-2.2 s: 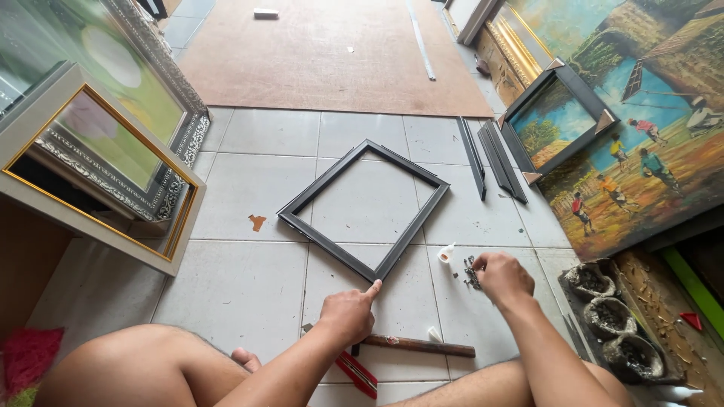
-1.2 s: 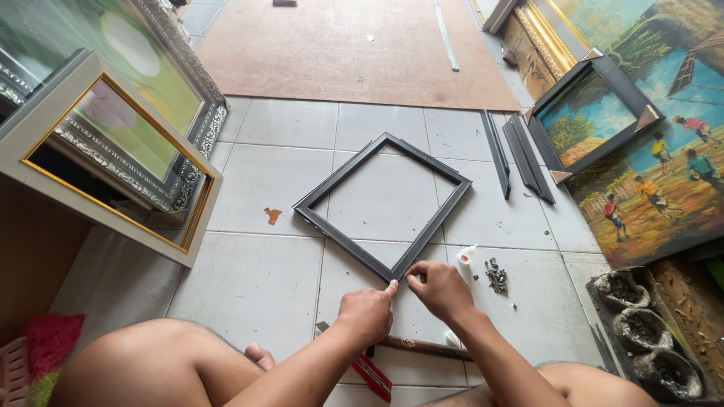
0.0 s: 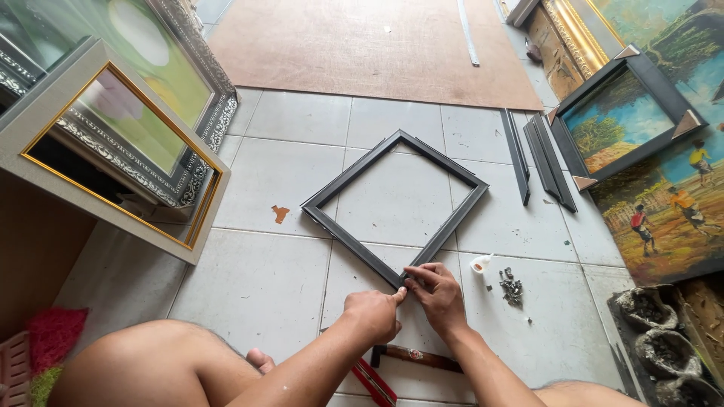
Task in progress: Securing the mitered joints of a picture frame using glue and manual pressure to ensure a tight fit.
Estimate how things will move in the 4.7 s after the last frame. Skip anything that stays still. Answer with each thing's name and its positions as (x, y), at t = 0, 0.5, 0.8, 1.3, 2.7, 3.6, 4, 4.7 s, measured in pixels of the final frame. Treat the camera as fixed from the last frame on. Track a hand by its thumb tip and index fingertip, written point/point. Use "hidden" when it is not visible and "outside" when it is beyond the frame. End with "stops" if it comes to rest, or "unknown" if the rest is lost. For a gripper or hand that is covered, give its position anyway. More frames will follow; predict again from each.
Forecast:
wooden-handled hammer: (424, 358) (424, 358) (424, 358) (424, 358) (424, 358) (437, 286) (431, 278) (442, 272)
left hand: (394, 321)/(399, 293) (389, 316)/(395, 285) (390, 314)/(393, 280) (391, 316)/(400, 287) (383, 303)/(385, 290) (392, 311)/(401, 284) (394, 319)/(400, 288) (400, 322)/(401, 289)
right hand: (407, 284)/(404, 271) (408, 278)/(406, 266) (407, 281)/(406, 276) (409, 277)/(406, 270) (415, 293)/(414, 289) (434, 288)/(436, 269) (427, 279)/(429, 255) (433, 277)/(438, 255)

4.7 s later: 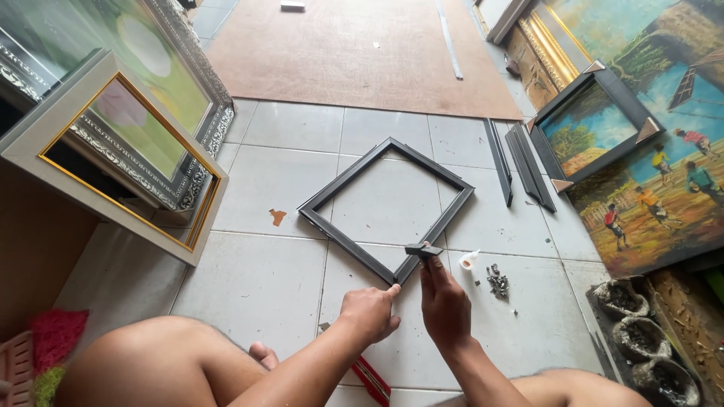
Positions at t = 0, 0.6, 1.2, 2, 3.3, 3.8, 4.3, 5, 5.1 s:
wooden-handled hammer: (432, 265) (417, 273) (420, 271) (410, 285) (408, 321) (430, 330) stops
small metal V-nail: hidden hidden hidden hidden hidden hidden (507, 298) (425, 289) (416, 284)
left hand: (394, 317)/(394, 286) (394, 318)/(392, 288) (395, 318)/(392, 288) (394, 315)/(390, 289) (383, 263)/(378, 270) (390, 275)/(388, 277) (388, 277)/(389, 278) (390, 301)/(398, 281) (391, 305)/(397, 283)
right hand: (424, 272)/(428, 251) (415, 283)/(411, 257) (415, 283)/(415, 261) (411, 291)/(413, 273) (404, 336)/(396, 317) (512, 302)/(511, 296) (511, 305)/(511, 297) (432, 291)/(430, 290) (420, 285)/(424, 286)

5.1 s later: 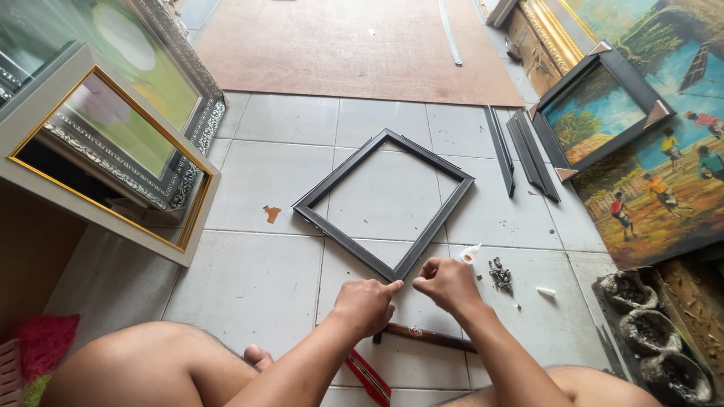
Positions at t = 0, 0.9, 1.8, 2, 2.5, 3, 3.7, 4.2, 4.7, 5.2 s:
wooden-handled hammer: (428, 336) (428, 336) (428, 336) (428, 336) (428, 336) (401, 327) (406, 279) (418, 269) (405, 282) (404, 282)
small metal V-nail: (415, 282) (397, 274) (395, 273) (395, 274) (395, 274) hidden hidden hidden hidden hidden
left hand: (389, 305)/(396, 281) (387, 303)/(393, 286) (386, 308)/(395, 289) (385, 307)/(394, 289) (384, 307)/(394, 290) (375, 290)/(364, 295) (386, 319)/(392, 283) (388, 329)/(392, 285) (389, 326)/(389, 284) (390, 322)/(386, 285)
right hand: (420, 283)/(424, 284) (401, 280)/(397, 275) (396, 282)/(394, 273) (396, 281)/(393, 274) (404, 265)/(408, 253) (400, 330)/(391, 324) (411, 282)/(409, 258) (416, 273)/(414, 255) (403, 286)/(409, 273) (403, 284)/(407, 272)

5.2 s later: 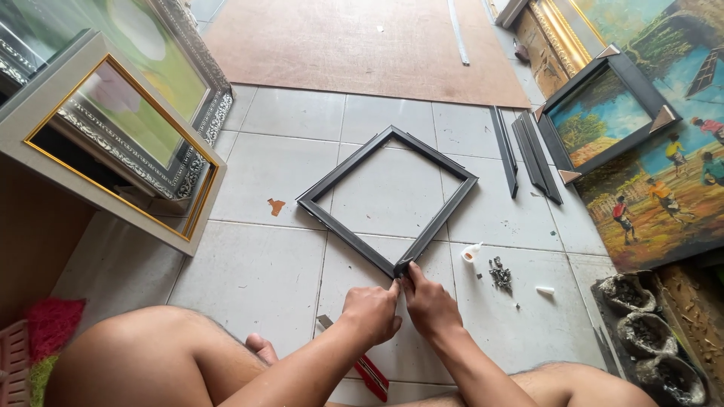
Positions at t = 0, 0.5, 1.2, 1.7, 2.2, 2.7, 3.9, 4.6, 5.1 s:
black picture frame: (387, 203) (387, 203) (387, 203) (387, 203) (387, 203) (386, 200) (429, 176) (418, 185) (371, 191)
wooden-handled hammer: (408, 276) (423, 263) (412, 268) (419, 264) (416, 274) (403, 306) (422, 358) stops
left hand: (392, 316)/(389, 281) (394, 317)/(391, 281) (396, 315)/(393, 281) (395, 313)/(391, 281) (392, 316)/(391, 282) (385, 278)/(402, 251) (376, 221)/(381, 227) (312, 229)/(336, 237) (355, 233)/(366, 242)
right hand: (406, 280)/(410, 268) (416, 267)/(416, 260) (408, 271)/(409, 274) (412, 271)/(414, 264) (411, 279)/(415, 282) (409, 327)/(404, 319) (435, 229)/(423, 231) (484, 234)/(478, 236) (403, 317)/(411, 289)

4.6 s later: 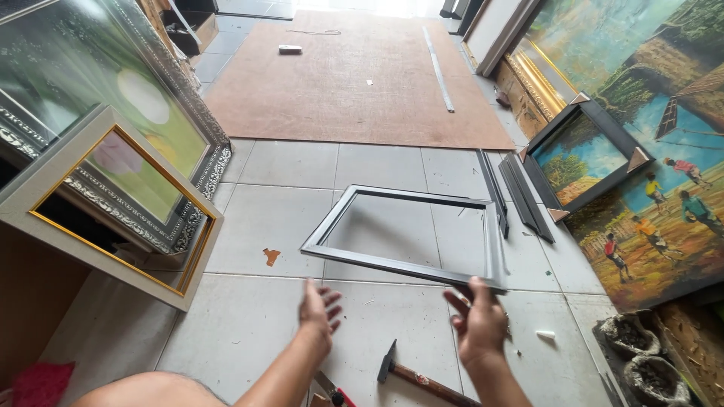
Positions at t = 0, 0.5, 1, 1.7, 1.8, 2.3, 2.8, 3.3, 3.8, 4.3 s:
black picture frame: (409, 235) (364, 240) (359, 241) (368, 249) (368, 249) (370, 255) stops
small metal V-nail: hidden hidden hidden hidden hidden hidden hidden hidden (515, 349) (415, 320)
left hand: (306, 282)/(331, 288) (349, 283)/(361, 292) (354, 284)/(365, 291) (356, 295)/(368, 303) (356, 296)/(369, 303) (384, 328)/(376, 338) (391, 353)/(391, 321) (393, 362)/(398, 333) (392, 371)/(398, 330) (392, 376)/(398, 334)
right hand: (477, 284)/(471, 285) (401, 372)/(409, 341) (378, 355)/(390, 318) (415, 317)/(413, 314) (409, 321)/(398, 332) (417, 324)/(417, 345) (531, 363)/(534, 356) (506, 363)/(510, 364) (518, 354)/(522, 357) (423, 325)/(423, 326)

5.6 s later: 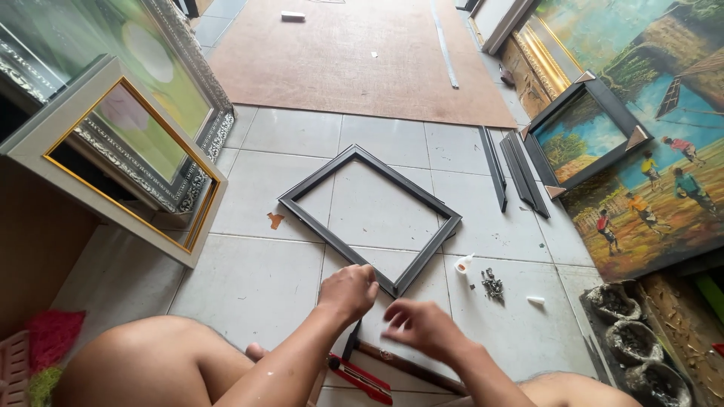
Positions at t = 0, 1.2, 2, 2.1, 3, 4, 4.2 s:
wooden-handled hammer: (404, 364) (428, 309) (412, 293) (417, 279) (413, 294) (465, 336) (465, 336)
left hand: (372, 282)/(368, 286) (374, 318)/(397, 302) (373, 316)/(394, 300) (372, 317)/(396, 300) (379, 316)/(394, 301) (407, 276)/(389, 304) (406, 274)/(384, 306)
right hand: (387, 339)/(387, 324) (410, 299)/(408, 282) (411, 294)/(411, 279) (415, 289)/(414, 271) (411, 296)/(412, 281) (510, 298)/(504, 290) (500, 302)/(497, 295)

